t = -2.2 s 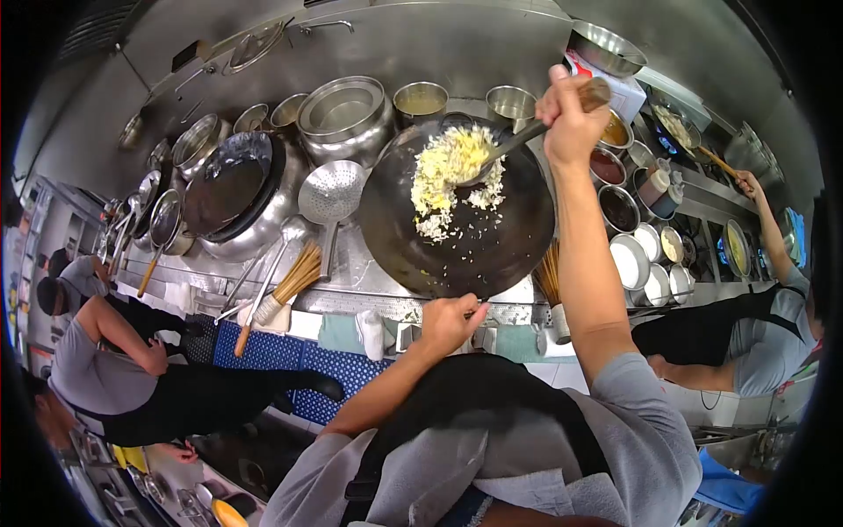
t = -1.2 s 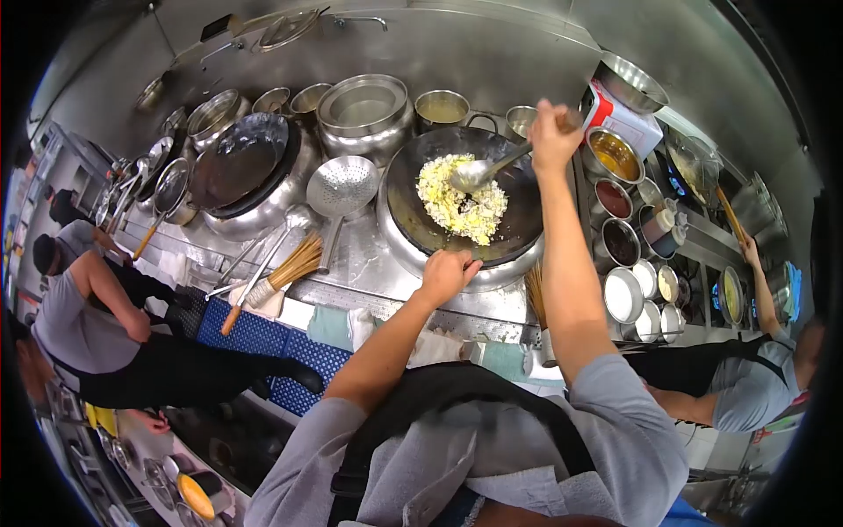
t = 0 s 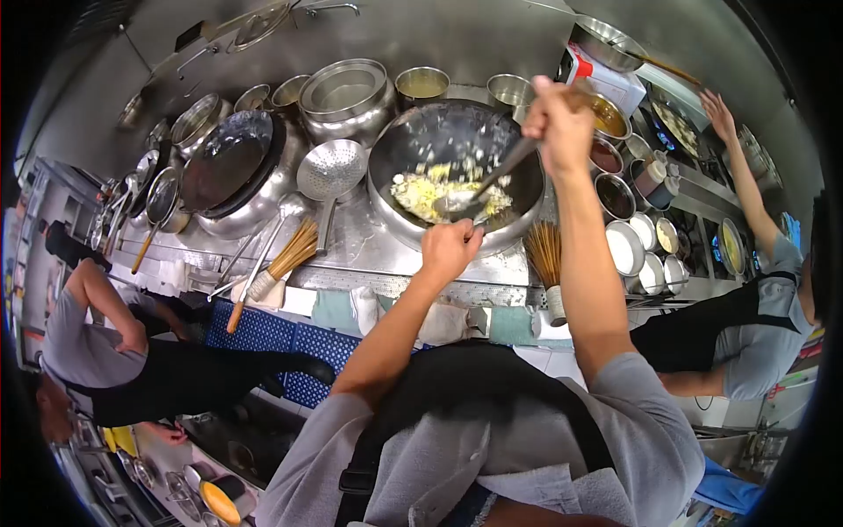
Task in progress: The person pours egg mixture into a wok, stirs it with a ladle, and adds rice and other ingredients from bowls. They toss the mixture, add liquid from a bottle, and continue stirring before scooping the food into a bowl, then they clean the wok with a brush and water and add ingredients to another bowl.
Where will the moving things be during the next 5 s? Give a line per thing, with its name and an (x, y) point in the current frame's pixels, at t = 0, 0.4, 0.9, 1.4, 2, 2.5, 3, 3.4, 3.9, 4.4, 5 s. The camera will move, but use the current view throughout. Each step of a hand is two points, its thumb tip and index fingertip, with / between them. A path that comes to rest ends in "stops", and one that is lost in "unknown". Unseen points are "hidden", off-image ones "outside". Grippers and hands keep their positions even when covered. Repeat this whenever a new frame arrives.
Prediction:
black wok: (456, 169) (454, 167) (454, 174) (452, 187) (453, 165) (452, 164) (451, 161) (459, 164) stops
long steel ladle with wooden grip: (508, 163) (492, 164) (505, 139) (514, 125) (497, 118) (494, 113) (503, 117) (474, 194) (476, 199) (438, 192) (415, 209)
squeeze bottle of dark sauce: (664, 192) (664, 192) (664, 192) (664, 192) (664, 192) (664, 192) (664, 192) (664, 192) (668, 192) (652, 170) (563, 206)
left hand: (482, 230)/(466, 241) (478, 218)/(464, 231) (483, 251)/(464, 266) (481, 282)/(464, 293) (478, 223)/(463, 233) (478, 223)/(463, 231) (475, 221)/(465, 228) (468, 219)/(476, 222) (480, 251)/(475, 243) (454, 246)/(450, 234) (434, 261)/(430, 249)
right hand: (538, 81)/(547, 104) (518, 96)/(528, 122) (530, 73)/(535, 96) (543, 60)/(545, 83) (516, 71)/(522, 92) (506, 54)/(510, 71) (504, 55)/(503, 66) (619, 188)/(626, 181) (659, 187)/(674, 191) (653, 139)/(667, 131) (546, 189)/(551, 170)

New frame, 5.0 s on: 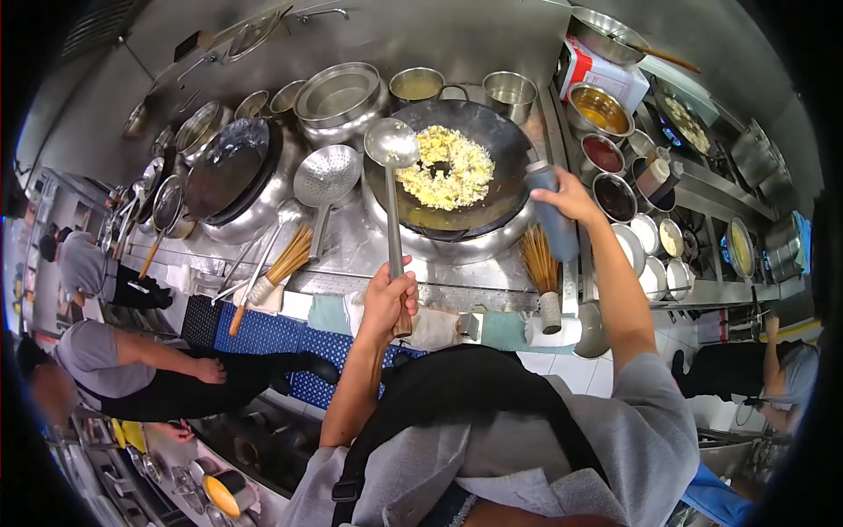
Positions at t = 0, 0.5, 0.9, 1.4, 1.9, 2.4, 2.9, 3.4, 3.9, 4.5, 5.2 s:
black wok: (448, 167) (448, 167) (448, 167) (452, 167) (444, 171) (441, 181) (443, 200) (445, 169) (445, 169) (444, 169) (441, 193)
long steel ladle with wooden grip: (394, 220) (458, 216) (470, 214) (475, 161) (466, 172) (466, 154) (481, 151) (452, 140) (455, 132) (444, 130) (488, 151)
squeeze bottle of dark sauce: (553, 211) (689, 178) (670, 196) (664, 191) stops
left hand: (411, 273)/(410, 259) (461, 267)/(459, 257) (472, 261)/(471, 253) (458, 226)/(448, 234) (467, 246)/(452, 261) (467, 267)/(450, 280) (466, 304)/(445, 316) (458, 229)/(446, 238) (459, 227)/(445, 239) (459, 227)/(445, 238) (462, 282)/(444, 294)
right hand: (534, 194)/(542, 173) (680, 164)/(703, 160) (666, 190)/(687, 186) (465, 145)/(469, 162) (471, 93)/(485, 121) (484, 94)/(489, 122) (518, 85)/(525, 119) (472, 83)/(479, 108) (472, 67)/(482, 87) (438, 62)/(449, 81) (533, 55)/(546, 88)

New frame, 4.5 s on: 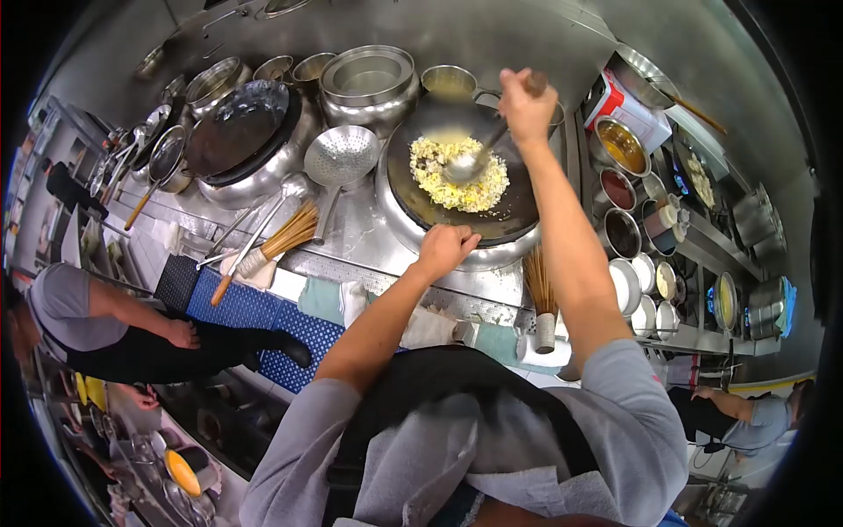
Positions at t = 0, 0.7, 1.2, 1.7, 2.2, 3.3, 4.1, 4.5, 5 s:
black wok: (465, 173) (466, 199) (467, 180) (463, 191) (464, 203) (466, 172) (466, 172) (466, 172) (468, 193)
long steel ladle with wooden grip: (494, 138) (556, 175) (509, 186) (522, 162) (539, 157) (519, 148) (513, 136) (510, 140) (547, 180)
left hand: (480, 236)/(462, 244) (484, 294)/(463, 303) (488, 250)/(468, 259) (479, 286)/(463, 296) (481, 302)/(461, 311) (481, 241)/(466, 244) (481, 242)/(466, 245) (481, 239)/(465, 244) (493, 284)/(471, 290)
right hand: (504, 69)/(510, 90) (622, 99)/(623, 131) (543, 111)/(552, 144) (563, 99)/(567, 124) (588, 94)/(589, 124) (550, 84)/(552, 106) (534, 70)/(538, 88) (553, 92)/(554, 111) (597, 115)/(601, 144)

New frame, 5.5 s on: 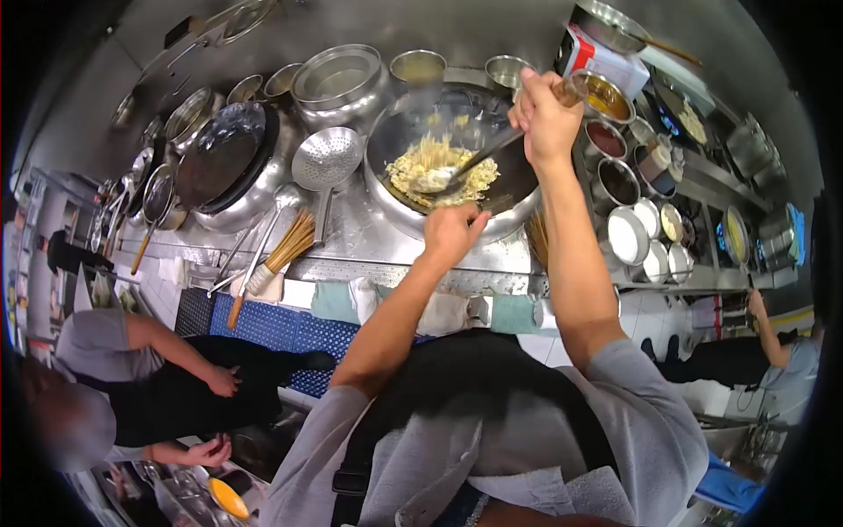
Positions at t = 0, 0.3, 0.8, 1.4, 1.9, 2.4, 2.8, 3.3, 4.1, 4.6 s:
black wok: (453, 152) (453, 167) (457, 154) (453, 150) (453, 150) (453, 150) (453, 150) (464, 180) (465, 181) (457, 175)
long steel ladle with wooden grip: (494, 148) (520, 130) (503, 129) (486, 108) (487, 94) (458, 113) (508, 99) (539, 123) (536, 134) (535, 133)
left hand: (488, 222)/(471, 234) (492, 252)/(475, 261) (486, 232)/(472, 244) (459, 214)/(451, 221) (403, 426)/(403, 441) (403, 410)/(409, 424) (334, 329)/(341, 342) (484, 273)/(465, 288) (478, 284)/(458, 297) (475, 263)/(459, 281)
right hand: (524, 71)/(536, 97) (568, 59)/(576, 90) (524, 60)/(534, 80) (504, 47)/(515, 70) (488, 24)/(501, 42) (468, 46)/(480, 64) (542, 32)/(549, 50) (558, 47)/(561, 69) (553, 48)/(553, 80) (578, 52)/(578, 87)

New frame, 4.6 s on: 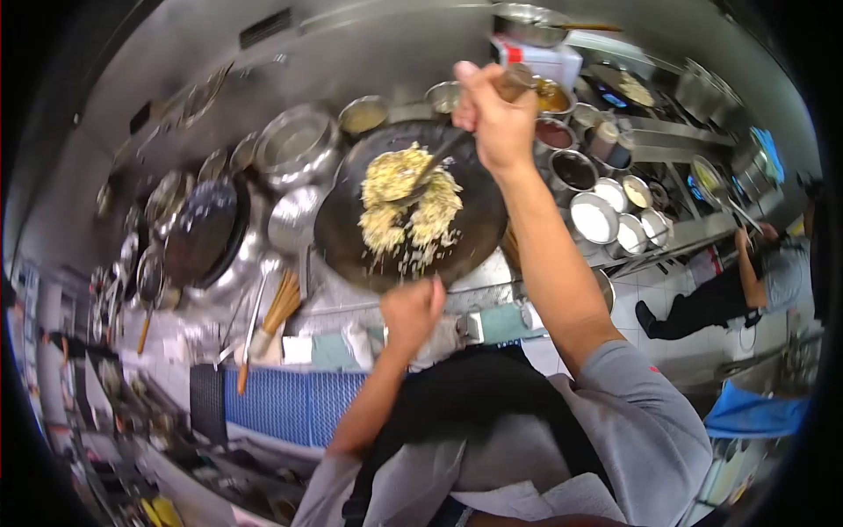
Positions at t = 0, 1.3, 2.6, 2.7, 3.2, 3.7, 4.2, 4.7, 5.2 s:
black wok: (411, 207) (400, 191) (386, 214) (394, 200) (405, 187) (400, 187) (396, 197) (402, 189) (409, 197)
long steel ladle with wooden grip: (445, 150) (446, 215) (495, 231) (486, 228) (462, 200) (453, 242) (501, 223) (466, 216) (479, 207)
left hand: (441, 281)/(430, 302) (433, 242)/(425, 251) (443, 273)/(429, 288) (430, 241)/(421, 253) (438, 244)/(426, 251) (435, 244)/(422, 252) (440, 240)/(428, 251) (449, 250)/(439, 258) (453, 275)/(440, 279)
right hand: (462, 67)/(472, 97) (513, 261)/(504, 240) (581, 256)/(569, 236) (559, 240)/(542, 222) (510, 229)/(497, 218) (527, 274)/(512, 252) (597, 248)/(571, 230) (544, 249)/(520, 222) (548, 247)/(532, 220)

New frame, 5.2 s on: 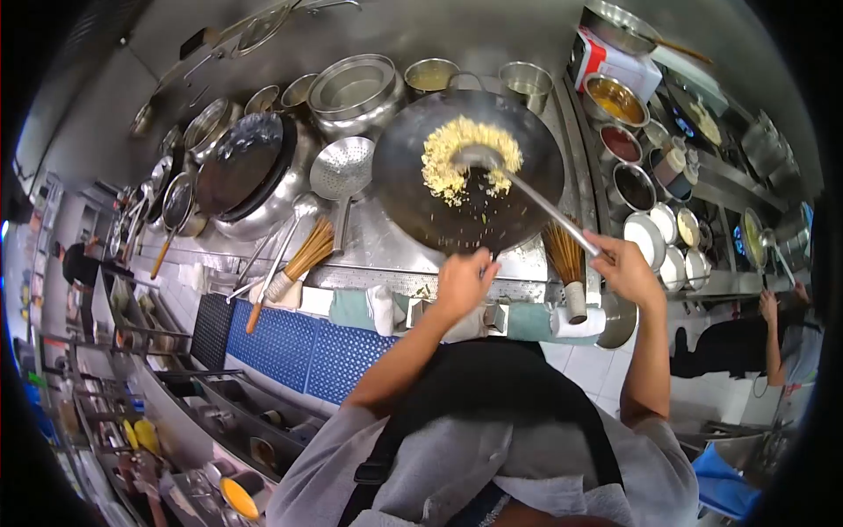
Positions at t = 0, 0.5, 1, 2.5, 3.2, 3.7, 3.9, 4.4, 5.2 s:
long steel ladle with wooden grip: (543, 203) (543, 186) (502, 188) (580, 206) (463, 204) (532, 233) (495, 212) (505, 231) (631, 60)
left hand: (498, 266)/(484, 267) (493, 271)/(479, 279) (489, 225)/(478, 228) (489, 229)/(475, 233) (439, 246)/(438, 243) (403, 302)/(401, 299) (418, 293)/(418, 289) (437, 290)/(437, 288) (438, 302)/(437, 304)
right hand: (601, 263)/(592, 232) (589, 252)/(585, 226) (527, 235)/(527, 217) (638, 280)/(636, 253) (515, 268)/(509, 246) (582, 297)/(579, 273) (538, 280)/(534, 257) (555, 298)/(552, 276) (640, 100)/(642, 93)

